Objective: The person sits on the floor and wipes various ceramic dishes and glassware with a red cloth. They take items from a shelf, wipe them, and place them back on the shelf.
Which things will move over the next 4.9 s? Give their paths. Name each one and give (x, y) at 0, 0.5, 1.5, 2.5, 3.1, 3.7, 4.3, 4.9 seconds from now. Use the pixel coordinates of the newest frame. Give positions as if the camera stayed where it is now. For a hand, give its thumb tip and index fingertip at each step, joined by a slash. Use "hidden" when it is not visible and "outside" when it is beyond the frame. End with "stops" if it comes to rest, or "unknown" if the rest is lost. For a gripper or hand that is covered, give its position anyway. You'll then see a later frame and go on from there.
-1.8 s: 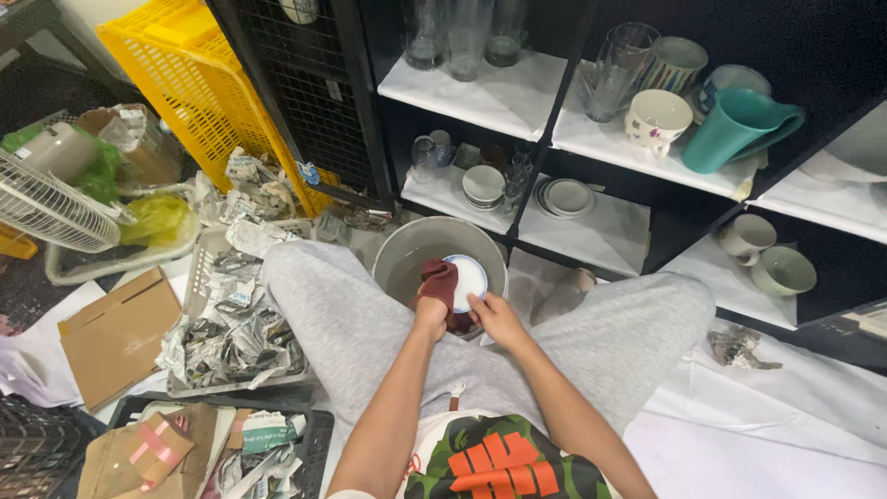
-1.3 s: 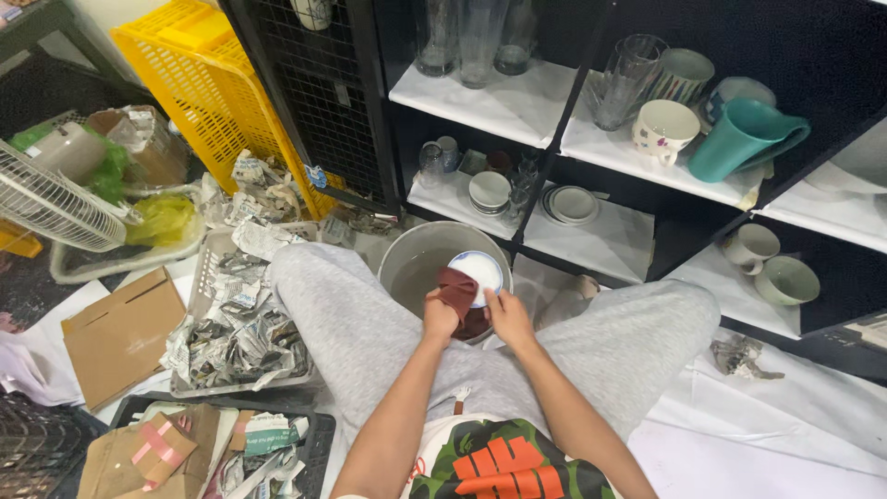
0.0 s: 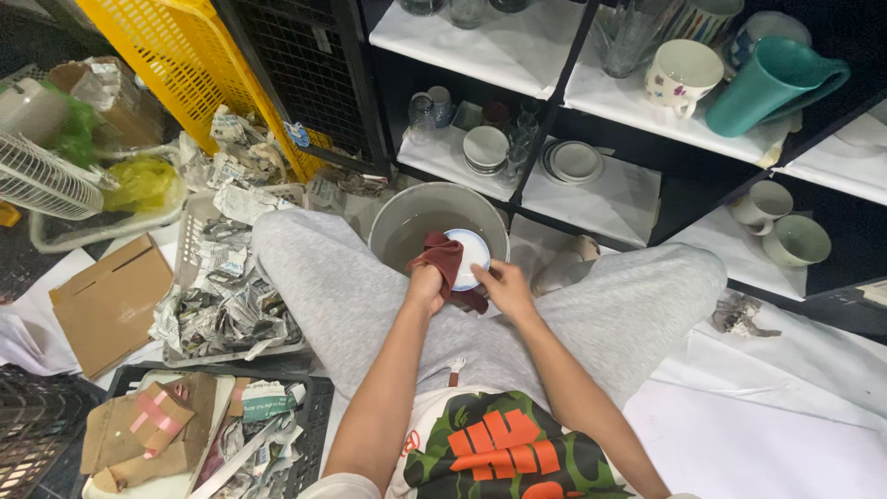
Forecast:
dark red cloth: (442, 261) (445, 258) (454, 273) (471, 278) (476, 275) (485, 271) (473, 273) (431, 256)
small blue-rimmed dish: (464, 259) (465, 265) (475, 258) (487, 252) (488, 247) (612, 197) (627, 193) (629, 176)
left hand: (449, 248)/(453, 240) (451, 246)/(455, 243) (457, 257)/(461, 249) (469, 254)/(471, 252) (478, 262)/(473, 252) (458, 245)/(473, 240) (452, 237)/(479, 239) (443, 232)/(447, 225)
right hand: (473, 268)/(476, 276) (477, 265)/(491, 256) (483, 263)/(491, 248) (498, 255)/(500, 254) (500, 255)/(508, 240) (615, 204)/(616, 206) (628, 201)/(632, 202) (615, 212)/(616, 201)

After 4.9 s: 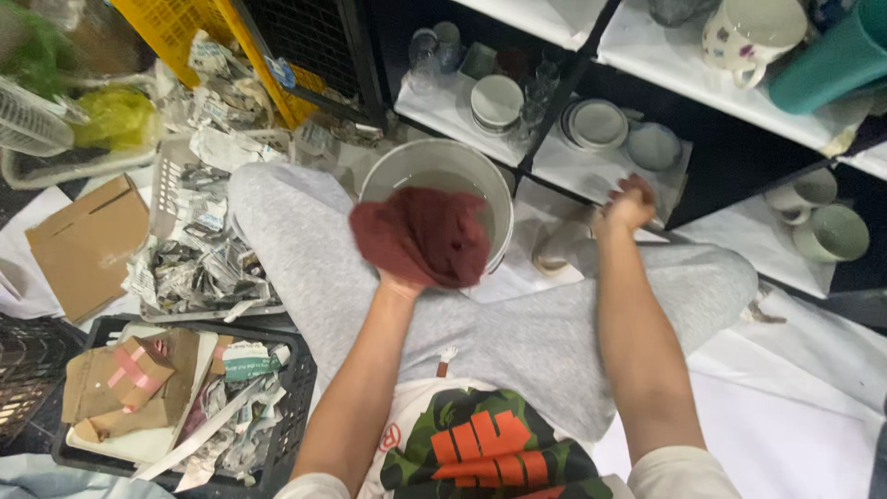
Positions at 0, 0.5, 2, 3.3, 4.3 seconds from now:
dark red cloth: (421, 237) (421, 233) (414, 238) (434, 242) (451, 253)
small white saucer: (496, 100) (496, 100) (452, 188) (457, 228) (475, 228)
left hand: (435, 212)/(440, 201) (452, 236)/(426, 207) (448, 219)/(437, 200) (443, 224)/(447, 214) (460, 242)/(461, 235)
right hand: (630, 184)/(632, 172) (495, 131)/(486, 143) (475, 202)/(477, 220) (474, 240)/(478, 260) (498, 230)/(505, 244)

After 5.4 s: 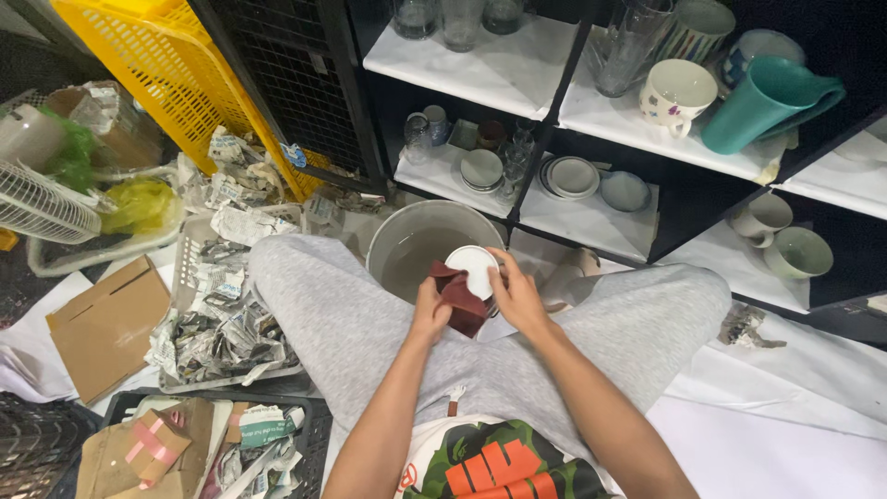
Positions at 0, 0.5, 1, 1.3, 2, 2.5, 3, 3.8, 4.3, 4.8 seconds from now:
dark red cloth: (459, 299) (463, 316) (462, 309) (456, 300) (456, 299) (454, 293) (456, 287) (413, 279) (401, 306) (416, 289)
small white saucer: (471, 272) (489, 315) (475, 291) (477, 285) (464, 270) (463, 277) (592, 189) (631, 192) stops
left hand: (452, 290)/(456, 265) (479, 304)/(484, 296) (467, 289)/(464, 278) (461, 279)/(461, 272) (451, 270)/(452, 265) (454, 275)/(448, 272) (424, 255)/(454, 250) (392, 259)/(416, 235) (385, 282)/(402, 269) (455, 262)/(457, 262)
right hand: (486, 270)/(486, 248) (490, 284)/(474, 280) (491, 282)/(480, 267) (487, 267)/(480, 256) (487, 274)/(489, 265) (481, 285)/(486, 278) (607, 208)/(600, 212) (630, 210)/(625, 211) (638, 209)/(626, 207) (545, 225)/(539, 226)

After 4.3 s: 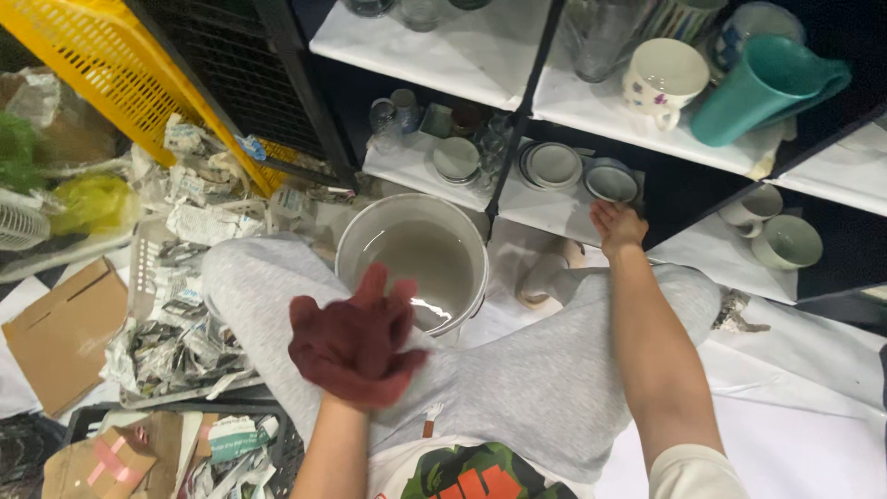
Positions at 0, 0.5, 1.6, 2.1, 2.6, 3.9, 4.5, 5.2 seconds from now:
dark red cloth: (356, 342) (374, 318) (372, 323) (375, 326) (357, 338) (351, 270) (364, 278) (384, 295)
small white dish with thin dark rim: (456, 157) (456, 157) (458, 161) (424, 167) (377, 298) (370, 254) (385, 260) (399, 272)
left hand: (336, 317)/(355, 300) (416, 286)/(418, 286) (406, 296)/(407, 261) (397, 304)/(402, 285) (407, 301)/(407, 271) (336, 242)/(331, 218) (392, 261)/(393, 239) (382, 274)/(373, 267)
right hand: (620, 199)/(608, 196) (523, 221)/(517, 221) (437, 207)/(460, 174) (417, 228)/(428, 189) (413, 339)/(409, 313) (413, 354)/(411, 338) (413, 345)/(411, 312) (439, 279)/(438, 287)

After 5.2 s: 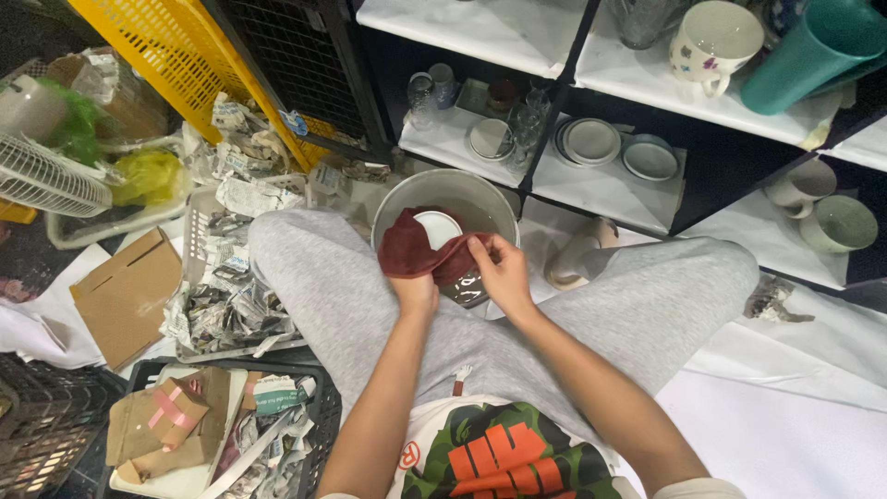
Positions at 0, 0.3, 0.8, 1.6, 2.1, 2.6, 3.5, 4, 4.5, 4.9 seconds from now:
dark red cloth: (420, 254) (421, 256) (451, 259) (453, 270) (466, 277) (470, 281) (449, 279) (450, 273) (454, 264) (449, 273)
small white dish with thin dark rim: (435, 231) (443, 240) (467, 248) (466, 257) (467, 266) (467, 265) (466, 264) (472, 273) (477, 263) (471, 265)
left hand: (418, 233)/(410, 228) (432, 240)/(422, 233) (452, 255)/(450, 235) (452, 260)/(454, 241) (451, 269)/(459, 255) (462, 281)/(472, 255) (441, 259)/(457, 251) (462, 263)/(475, 256) (457, 254)/(476, 250) (453, 256)/(470, 246)
right hand: (473, 240)/(472, 248) (454, 262)/(476, 253) (480, 245)/(495, 271) (476, 267)/(478, 271) (483, 261)/(496, 274) (479, 264)/(477, 261) (462, 282)/(476, 264) (460, 287)/(478, 251) (466, 262)/(483, 244) (460, 290)/(478, 237)

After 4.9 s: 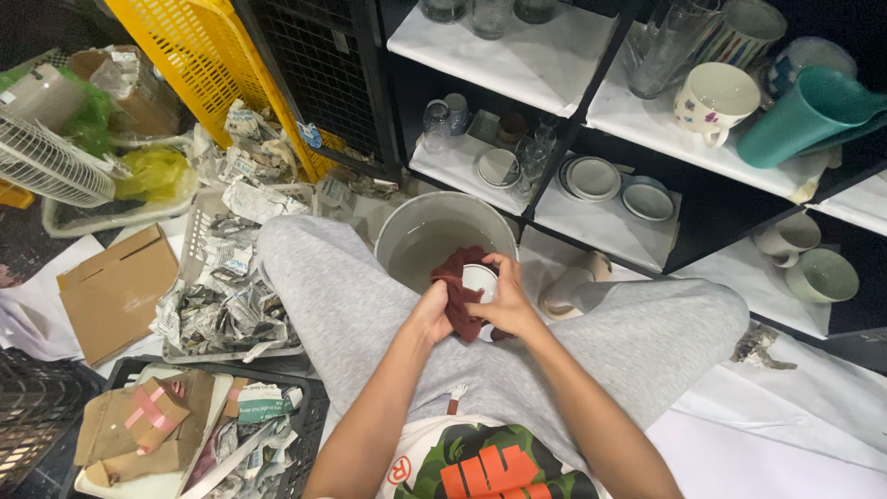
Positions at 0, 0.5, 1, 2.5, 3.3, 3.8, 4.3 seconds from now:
dark red cloth: (456, 291) (470, 297) (460, 292) (472, 294) (479, 297) (466, 295) (464, 296)
small white dish with thin dark rim: (478, 286) (483, 283) (481, 289) (490, 294) (501, 302) (476, 289) (481, 289)
left hand: (462, 275)/(478, 267) (468, 277)/(475, 265) (464, 283)/(475, 269) (462, 283)/(468, 274) (471, 308)/(486, 282) (466, 282)/(466, 273) (458, 285)/(459, 274)
right hand: (466, 308)/(488, 259) (487, 287)/(486, 268) (464, 300)/(489, 259) (487, 277)/(506, 294) (490, 286)/(510, 299) (488, 290)/(483, 285) (477, 307)/(486, 298)

